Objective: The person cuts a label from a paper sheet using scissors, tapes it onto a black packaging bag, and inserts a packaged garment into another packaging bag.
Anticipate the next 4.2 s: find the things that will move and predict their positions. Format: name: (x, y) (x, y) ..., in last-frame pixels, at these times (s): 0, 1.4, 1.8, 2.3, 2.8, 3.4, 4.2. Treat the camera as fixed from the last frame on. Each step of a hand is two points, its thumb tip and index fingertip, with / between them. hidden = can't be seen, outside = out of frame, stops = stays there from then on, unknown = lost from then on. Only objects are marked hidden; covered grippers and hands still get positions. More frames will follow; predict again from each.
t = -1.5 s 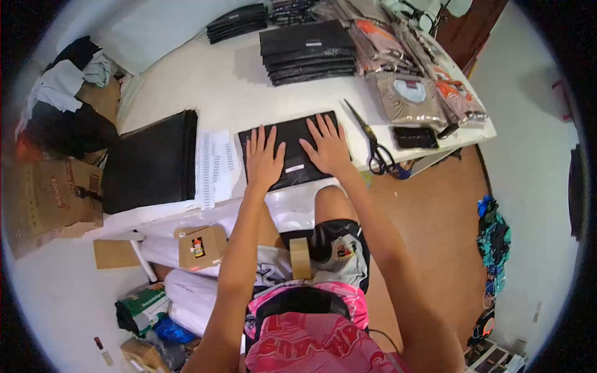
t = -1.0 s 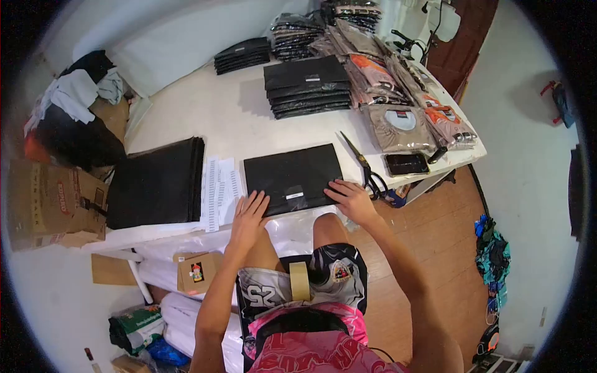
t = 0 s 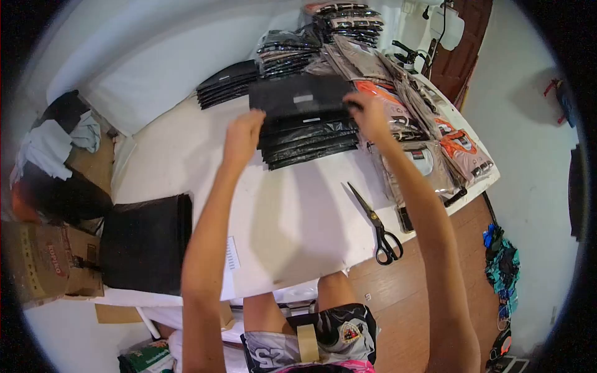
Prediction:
black plastic packaging bag: (145, 244) (145, 244) (145, 244) (144, 247) (144, 244) (162, 245) (247, 214)
left hand: (259, 119)/(262, 112) (298, 255)/(291, 238) (299, 260)/(295, 251) (175, 268)/(163, 264) (160, 271)/(158, 271) (215, 187)/(217, 195) (276, 287)/(271, 277)
right hand: (353, 109)/(347, 97) (313, 246)/(313, 231) (404, 214)/(402, 206) (282, 252)/(294, 232) (282, 253)/(292, 232) (283, 253)/(292, 234) (296, 251)/(292, 242)

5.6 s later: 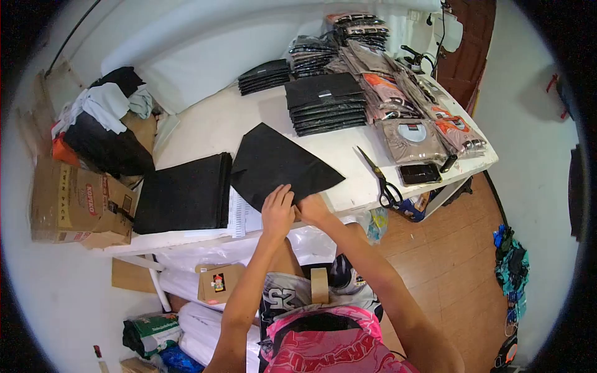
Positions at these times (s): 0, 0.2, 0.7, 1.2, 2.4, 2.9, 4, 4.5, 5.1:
black plastic packaging bag: (282, 166) (276, 164) (282, 168) (290, 169) (310, 179) (311, 177) (313, 173) (318, 180) (318, 172)
beige garment in clear wrapper: (411, 140) (411, 140) (411, 140) (411, 140) (412, 139) (412, 140) (344, 238) (348, 230) (338, 217)
left hand: (289, 203)/(290, 194) (287, 201)/(291, 191) (283, 212)/(288, 196) (278, 212)/(285, 182) (315, 228)/(323, 214) (311, 212)/(315, 203) (323, 206)/(325, 196) (328, 217)/(333, 203) (310, 216)/(318, 194)
right hand: (293, 211)/(292, 200) (280, 199)/(273, 182) (291, 211)/(286, 193) (296, 201)/(294, 180) (420, 147)/(417, 154) (418, 143)/(420, 153) (364, 238)/(358, 231) (360, 226)/(357, 218) (346, 215)/(344, 207)

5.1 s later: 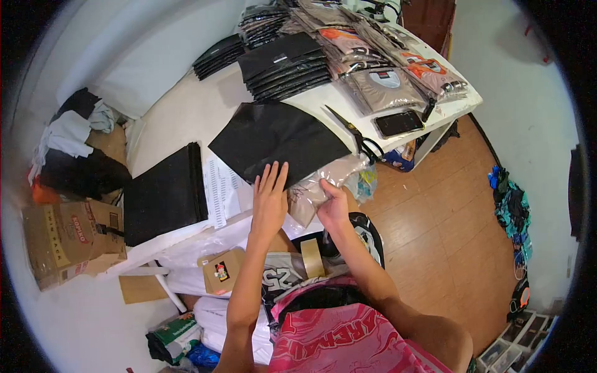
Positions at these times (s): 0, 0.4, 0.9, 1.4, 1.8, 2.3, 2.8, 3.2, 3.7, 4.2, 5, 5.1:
black plastic packaging bag: (277, 143) (274, 147) (277, 151) (277, 163) (277, 163) (280, 159) (291, 162) (293, 159) (290, 176) (290, 166) (295, 172) (293, 172)
beige garment in clear wrapper: (315, 185) (309, 192) (307, 198) (314, 207) hidden hidden hidden hidden hidden hidden hidden hidden
left hand: (283, 190)/(286, 165) (261, 205)/(260, 176) (256, 214)/(251, 187) (282, 235)/(280, 211) (304, 231)/(298, 207) (304, 214)/(302, 192) (309, 227)/(316, 199) (310, 240)/(320, 209) (315, 251)/(322, 220) (305, 242)/(308, 220) (263, 213)/(274, 195) (259, 211)/(270, 193)
right hand: (323, 181)/(320, 173) (325, 189)/(323, 181) (333, 194)/(329, 185) (323, 195)/(320, 189) (318, 196)/(310, 189) (316, 190)/(310, 182) (306, 193)/(300, 186) (308, 217)/(303, 206) (321, 240)/(315, 223) (296, 198)/(297, 183) (354, 168)/(336, 162) (354, 167)/(337, 162)

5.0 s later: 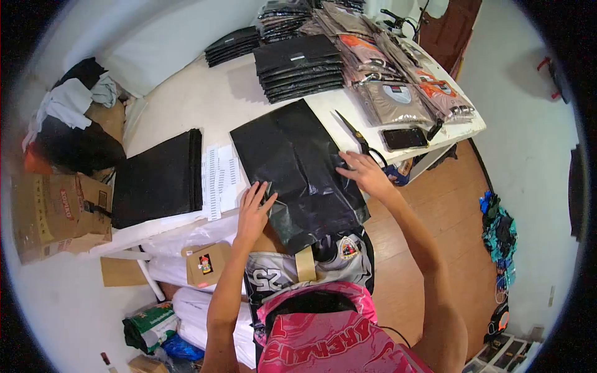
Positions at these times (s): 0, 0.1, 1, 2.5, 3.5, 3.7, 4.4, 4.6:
black plastic packaging bag: (298, 173) (297, 173) (286, 155) (287, 152) (287, 145) (286, 145) (285, 145) (292, 149)
left hand: (260, 211)/(275, 193) (257, 208)/(271, 191) (231, 117)/(225, 114) (245, 161)/(231, 150) (283, 157)/(276, 139) (290, 160)/(283, 142) (287, 159)/(270, 143) (289, 158)/(271, 143)
right hand: (358, 177)/(341, 168) (358, 176)/(342, 169) (326, 95)/(328, 86) (326, 137)/(327, 135) (296, 154)/(297, 135) (295, 158)/(290, 140) (294, 155)/(299, 135) (380, 123)/(384, 123)

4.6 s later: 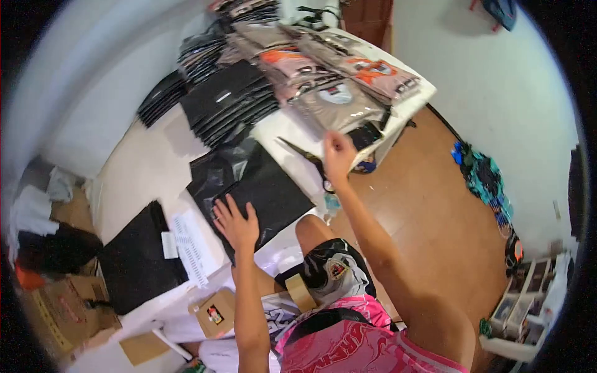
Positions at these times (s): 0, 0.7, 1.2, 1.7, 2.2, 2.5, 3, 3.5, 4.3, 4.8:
small black battery-powered device: (384, 117) (383, 106) (355, 329) (360, 341) (364, 328) (365, 319) (380, 247) (389, 112) (382, 117) (382, 117)
right hand: (326, 138)/(329, 136) (380, 112)/(386, 103) (365, 346)/(362, 360) (382, 363)/outside (394, 341)/(390, 351) (397, 335)/(389, 342) (388, 253)/(385, 235) (390, 109)/(398, 107) (298, 174)/(294, 161) (254, 192)/(256, 169)

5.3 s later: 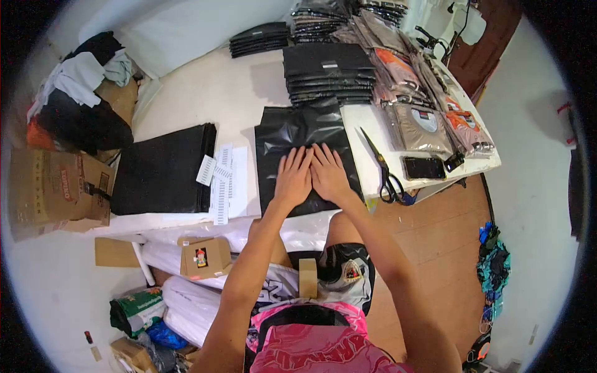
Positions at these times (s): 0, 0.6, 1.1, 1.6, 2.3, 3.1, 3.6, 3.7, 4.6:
black plastic packaging bag: (306, 159) (307, 160) (305, 147) (305, 141) (308, 163) (309, 167) (309, 170) (308, 169) (311, 181)
left hand: (314, 173)/(311, 152) (260, 111)/(250, 116) (254, 115)/(241, 102) (247, 111)/(244, 104) (246, 133)/(254, 129) (256, 136)/(254, 125) (255, 133)/(253, 123) (254, 132)/(250, 124) (259, 182)/(261, 181)
right hand: (312, 168)/(312, 151) (335, 98)/(336, 104) (351, 101)/(349, 98) (357, 100)/(359, 95) (365, 127)/(358, 120) (361, 129)/(358, 118) (363, 123)/(360, 112) (362, 122)/(360, 112) (363, 172)/(364, 169)

